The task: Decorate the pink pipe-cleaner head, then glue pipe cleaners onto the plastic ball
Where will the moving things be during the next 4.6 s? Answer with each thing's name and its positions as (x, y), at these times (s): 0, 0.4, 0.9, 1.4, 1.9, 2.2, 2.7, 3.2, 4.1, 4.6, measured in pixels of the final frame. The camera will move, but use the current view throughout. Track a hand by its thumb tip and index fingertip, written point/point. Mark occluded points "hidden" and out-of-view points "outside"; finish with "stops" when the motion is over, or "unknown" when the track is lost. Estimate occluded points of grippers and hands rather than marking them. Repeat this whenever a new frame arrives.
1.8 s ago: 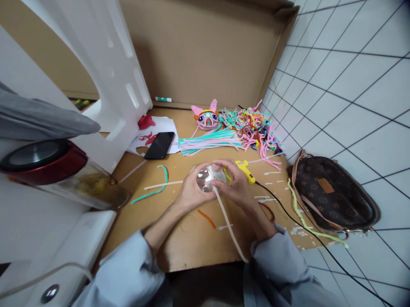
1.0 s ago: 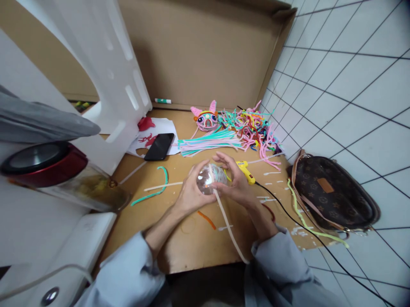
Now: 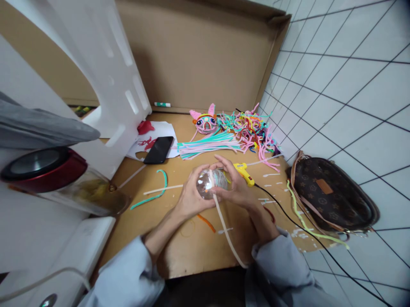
left hand: (218, 198)/(208, 167) (220, 198)/(211, 170) (221, 198)/(212, 172) (222, 199)/(212, 173) (221, 198)/(211, 172) (221, 198)/(212, 172) (221, 197)/(213, 168) (222, 198)/(214, 168) (222, 198)/(214, 175) (220, 208)/(220, 173)

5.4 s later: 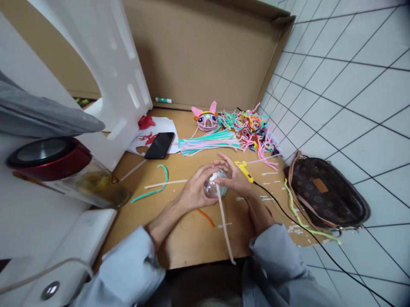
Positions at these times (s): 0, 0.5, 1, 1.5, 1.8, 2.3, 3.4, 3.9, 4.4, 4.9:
clear plastic ball: (215, 184) (214, 184) (214, 183) (214, 183) (213, 183) (209, 176) stops
long cream pipe cleaner: (224, 224) (226, 222) (236, 225) (232, 224) (241, 220) (235, 211) (264, 182) (256, 189) (264, 182) (260, 179)
left hand: (218, 199)/(220, 171) (217, 197)/(219, 171) (221, 199)/(218, 169) (220, 196)/(219, 168) (220, 195)/(218, 169) (216, 188)/(210, 165) stops
right hand: (214, 182)/(216, 153) (214, 181)/(215, 154) (213, 176)/(213, 156) (213, 174)/(212, 157) (215, 171)/(213, 159) (219, 167)/(215, 158) (216, 172)/(211, 173) stops

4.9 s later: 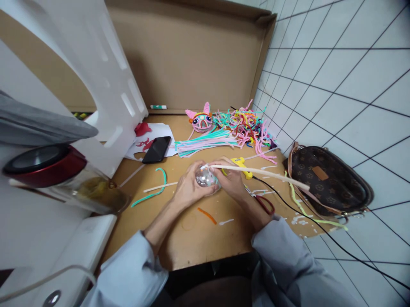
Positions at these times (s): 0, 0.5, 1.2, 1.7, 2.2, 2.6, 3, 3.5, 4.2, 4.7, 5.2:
clear plastic ball: (207, 177) (207, 177) (208, 176) (208, 177) (198, 170) (197, 171) (197, 170) (200, 173) (202, 174) stops
long cream pipe cleaner: (258, 171) (257, 171) (258, 167) (255, 174) (158, 111) (188, 119) (214, 131) (233, 153) (239, 168) stops
yellow hot glue gun: (241, 164) (241, 164) (241, 164) (241, 164) (233, 162) (235, 163) (231, 149) (228, 154) stops
left hand: (216, 186)/(206, 165) (215, 185)/(205, 166) (216, 185)/(205, 165) (216, 185)/(206, 166) (198, 164)/(189, 158) (199, 165)/(188, 158) (200, 166)/(190, 157) (206, 173)/(194, 160) (208, 177)/(196, 161) stops
right hand: (212, 168)/(207, 169) (212, 168)/(207, 168) (212, 168)/(207, 168) (211, 169)/(206, 169) (230, 159)/(234, 153) (236, 167)/(243, 165) (230, 156)/(239, 150) (227, 159)/(233, 156) stops

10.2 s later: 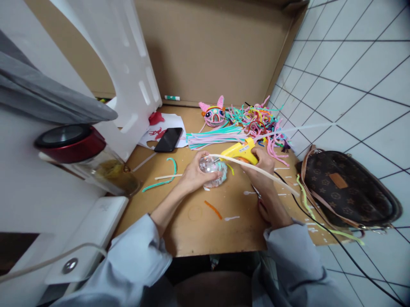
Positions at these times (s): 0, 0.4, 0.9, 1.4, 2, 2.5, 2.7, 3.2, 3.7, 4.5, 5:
long cream pipe cleaner: (254, 167) (253, 164) (254, 163) (259, 181) (258, 186) (258, 187) (258, 188) (256, 188) (240, 200) (236, 199) (228, 206)
yellow hot glue gun: (242, 151) (243, 151) (240, 162) (248, 164) stops
right hand: (241, 158)/(247, 157) (241, 158)/(246, 159) (240, 163)/(248, 162) (230, 166)/(223, 165) (225, 171)/(218, 174) (221, 175)/(216, 177) (221, 175)/(216, 177) (219, 176)/(214, 177) (212, 191)/(210, 172) (208, 191)/(208, 158) (210, 189)/(209, 157)

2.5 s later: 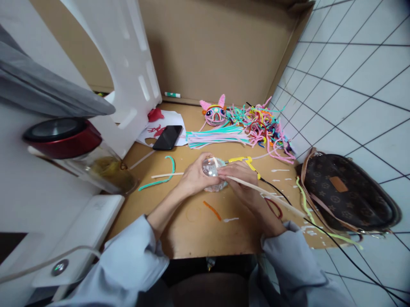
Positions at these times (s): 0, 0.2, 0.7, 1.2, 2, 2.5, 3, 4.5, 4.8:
long cream pipe cleaner: (259, 189) (260, 190) (258, 190) (240, 202) (237, 201) (228, 208) (232, 204) (253, 178) (255, 164)
left hand: (219, 179)/(213, 159) (219, 179)/(213, 158) (220, 178)/(213, 159) (216, 175)/(212, 160) (216, 171)/(211, 160) (221, 173)/(213, 160) (218, 177)/(213, 160) (220, 187)/(221, 166) (221, 184)/(221, 167)
right hand: (222, 175)/(217, 177) (222, 175)/(217, 177) (220, 177)/(215, 177) (213, 192)/(210, 172) (207, 191)/(209, 158) (210, 189)/(210, 157) (213, 189)/(213, 154) (218, 193)/(221, 151) (219, 192)/(221, 153)

